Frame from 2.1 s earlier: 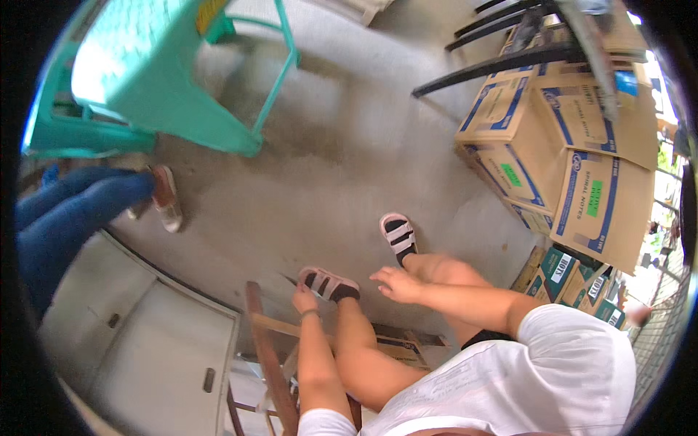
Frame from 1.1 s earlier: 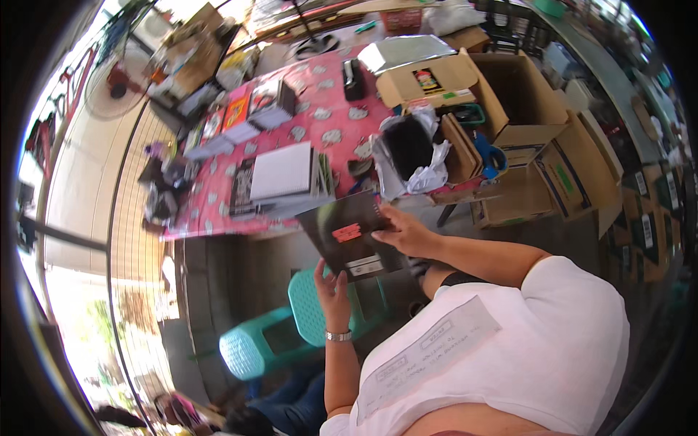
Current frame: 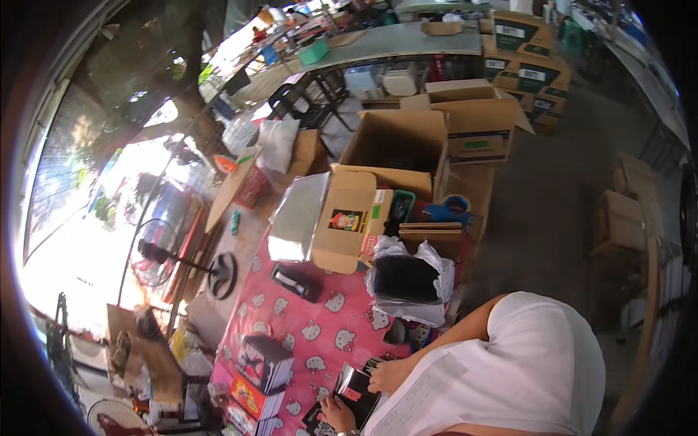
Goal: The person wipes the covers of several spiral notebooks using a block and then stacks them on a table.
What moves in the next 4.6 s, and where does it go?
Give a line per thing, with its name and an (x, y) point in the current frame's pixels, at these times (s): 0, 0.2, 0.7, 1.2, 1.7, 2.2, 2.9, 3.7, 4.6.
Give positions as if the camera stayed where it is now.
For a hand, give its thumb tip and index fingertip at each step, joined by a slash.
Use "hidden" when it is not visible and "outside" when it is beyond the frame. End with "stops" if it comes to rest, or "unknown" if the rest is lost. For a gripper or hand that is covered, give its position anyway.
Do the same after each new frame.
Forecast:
black Jiujitsu Fighter notebook: (356, 395) (354, 396) (352, 390) (365, 410) (342, 409) (335, 405) (331, 397) (331, 399) (330, 390)
left hand: (339, 398)/(332, 394) (338, 395)/(329, 390) (332, 393)/(324, 387) (357, 431)/(349, 426) (319, 430)/(311, 428) (327, 421)/(307, 416) (325, 408)/(306, 407) (329, 413)/(306, 413) (325, 401)/(303, 404)
right hand: (393, 397)/(380, 389) (396, 398)/(387, 390) (390, 412)/(378, 401) (395, 421)/(395, 415) (365, 400)/(353, 380) (361, 397)/(360, 379) (367, 387)/(363, 373) (366, 385)/(361, 373) (368, 382)/(362, 366)

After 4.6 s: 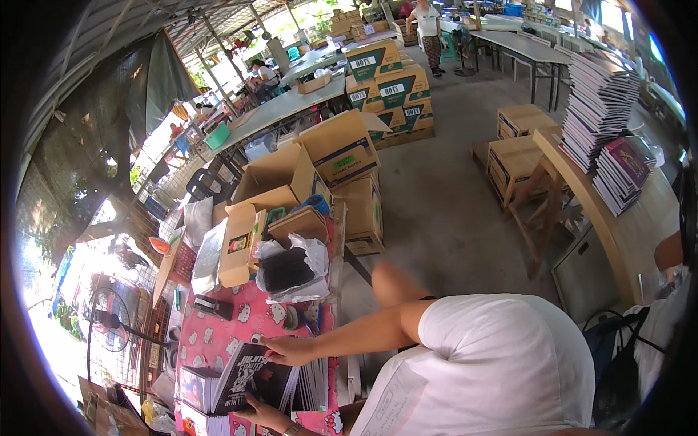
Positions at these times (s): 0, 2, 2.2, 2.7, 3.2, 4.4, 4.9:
black spiral coil: hidden (282, 281) (252, 304) (260, 345) (265, 343) (261, 345) (259, 347)
left hand: (244, 395)/(229, 407) (245, 359)/(235, 354) (251, 363)/(239, 359) (260, 368)/(248, 367) (257, 368)/(246, 363) stops
right hand: (270, 360)/(257, 341) (284, 292)/(284, 290) (250, 305)/(239, 308) (259, 349)/(244, 351) (260, 353)/(249, 354) (253, 358)/(245, 353) (258, 356)/(247, 347)

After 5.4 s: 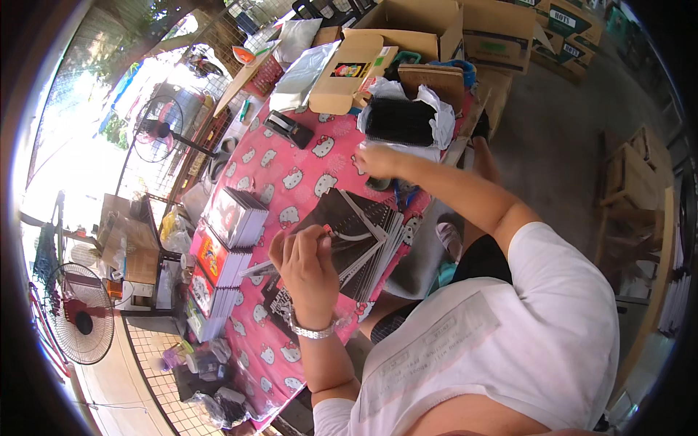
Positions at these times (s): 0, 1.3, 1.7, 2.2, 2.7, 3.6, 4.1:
dark olive block: (378, 180) (316, 226) (312, 226) (286, 216) (282, 228) (273, 222) (271, 233)
black spiral coil: (382, 223) (385, 212) (375, 218) (347, 220) (341, 215) (330, 210) (319, 214)
left hand: (331, 241)/(320, 233) (330, 242)/(303, 242) (334, 244)/(299, 244) (309, 252)/(273, 250) (307, 249)/(278, 251) (284, 251)/(271, 250) (281, 250)/(266, 247)
right hand: (356, 169)/(357, 156) (345, 225)/(316, 216) (337, 230)/(307, 225) (300, 208)/(274, 218) (287, 220)/(265, 235) (277, 212)/(259, 226) (282, 226)/(263, 231)

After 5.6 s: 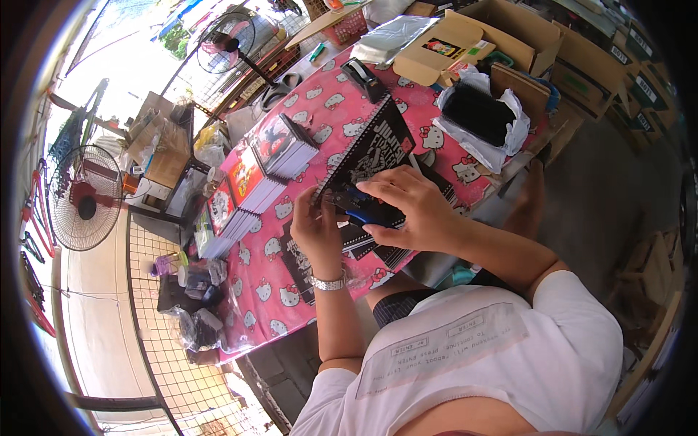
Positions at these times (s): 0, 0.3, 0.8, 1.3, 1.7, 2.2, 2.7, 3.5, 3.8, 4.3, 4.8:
black Jiujitsu Fighter notebook: (369, 156) (368, 157) (363, 154) (369, 154) (304, 197) (273, 255) (313, 249) (317, 239) (320, 231) stops
second black Jiujitsu Fighter notebook: (360, 231) (360, 231) (360, 231) (360, 231) (360, 231) (360, 231) (360, 231) (388, 188) (394, 174) (394, 182) (397, 180)
blue-handled pliers: (358, 207) (354, 211) (354, 210) (357, 210) (427, 168) (464, 192) stops
black spiral coil: (353, 145) (353, 148) (344, 144) (350, 144) (341, 200) (286, 272) hidden hidden hidden hidden hidden
second black spiral coil: hidden hidden hidden hidden hidden hidden (479, 121) (445, 137) (431, 184) (441, 162) (445, 160)
left hand: (324, 193)/(320, 189) (324, 196)/(322, 190) (324, 189)/(316, 179) (325, 207)/(320, 186) (270, 241)/(265, 236) (240, 268)/(236, 256) (307, 239)/(304, 226) (358, 188)/(363, 168) (375, 172)/(372, 163) (386, 182)/(384, 174) (390, 182)/(387, 174)
right hand: (370, 228)/(363, 184) (370, 231)/(361, 188) (368, 232)/(358, 189) (367, 229)/(359, 191) (424, 178)/(418, 152) (465, 160)/(464, 145) (475, 132)/(477, 123) (459, 161)/(435, 136) (409, 181)/(403, 145) (414, 173)/(402, 169) (418, 175)/(413, 173)

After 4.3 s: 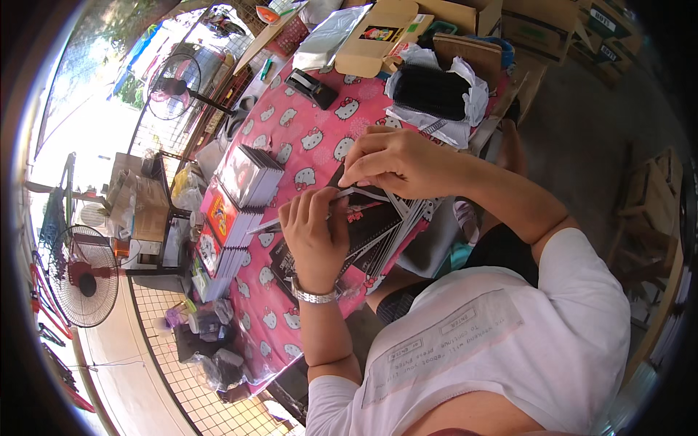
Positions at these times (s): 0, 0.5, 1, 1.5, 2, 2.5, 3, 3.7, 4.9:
second black Jiujitsu Fighter notebook: (333, 207) (334, 205) (336, 199) (337, 201) (338, 201) (343, 195) (353, 194) (347, 206) (343, 212)
dark olive block: hidden hidden hidden hidden hidden hidden (394, 155) (352, 181) (337, 187)
second black spiral coil: (387, 163) (390, 162) (390, 144) (394, 164) (395, 168) (396, 166) (428, 146) (436, 170) (408, 182)
left hand: (338, 199)/(333, 192) (343, 198)/(336, 191) (337, 193)/(330, 185) (343, 196)/(334, 189) (342, 198)/(335, 192) (349, 189)/(340, 169) (364, 192)/(330, 183) (362, 201)/(328, 197) (356, 206)/(319, 197)
right hand: (362, 184)/(346, 184) (365, 185)/(357, 186) (364, 160)/(345, 156) (367, 183)/(361, 180) (369, 194)/(366, 192) (363, 185)/(356, 166) (383, 155)/(383, 143) (363, 181)/(359, 175) (338, 201)/(335, 193)

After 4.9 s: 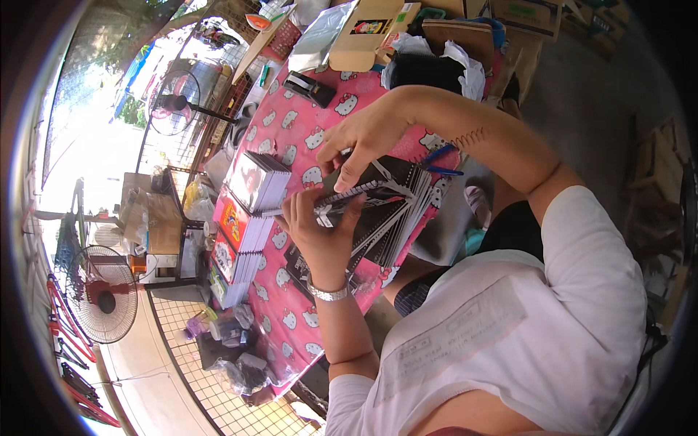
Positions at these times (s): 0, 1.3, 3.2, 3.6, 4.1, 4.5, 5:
second black Jiujitsu Fighter notebook: (347, 205) (343, 196) (324, 169) (323, 165) (262, 251) (311, 276) (311, 276)
dark olive block: (338, 181) (308, 180) hidden (392, 140) stops
blue-handled pliers: (438, 161) (438, 161) (379, 162) (324, 220) (411, 143) (435, 170) (435, 170)
second black spiral coil: (409, 170) (368, 174) (300, 158) (303, 159) (275, 240) (334, 303) hidden
left hand: (360, 198)/(323, 193) (322, 205)/(291, 199) (284, 215)/(280, 210) (294, 221)/(285, 208) (281, 296)/(274, 293) (311, 311)/(308, 313) (388, 224)/(380, 205)
right hand: (340, 195)/(337, 187) (307, 189)/(305, 179) (381, 179)/(368, 144) (336, 236)/(311, 212) (412, 155)/(409, 133) (425, 106)/(423, 97) (425, 94)/(425, 91)

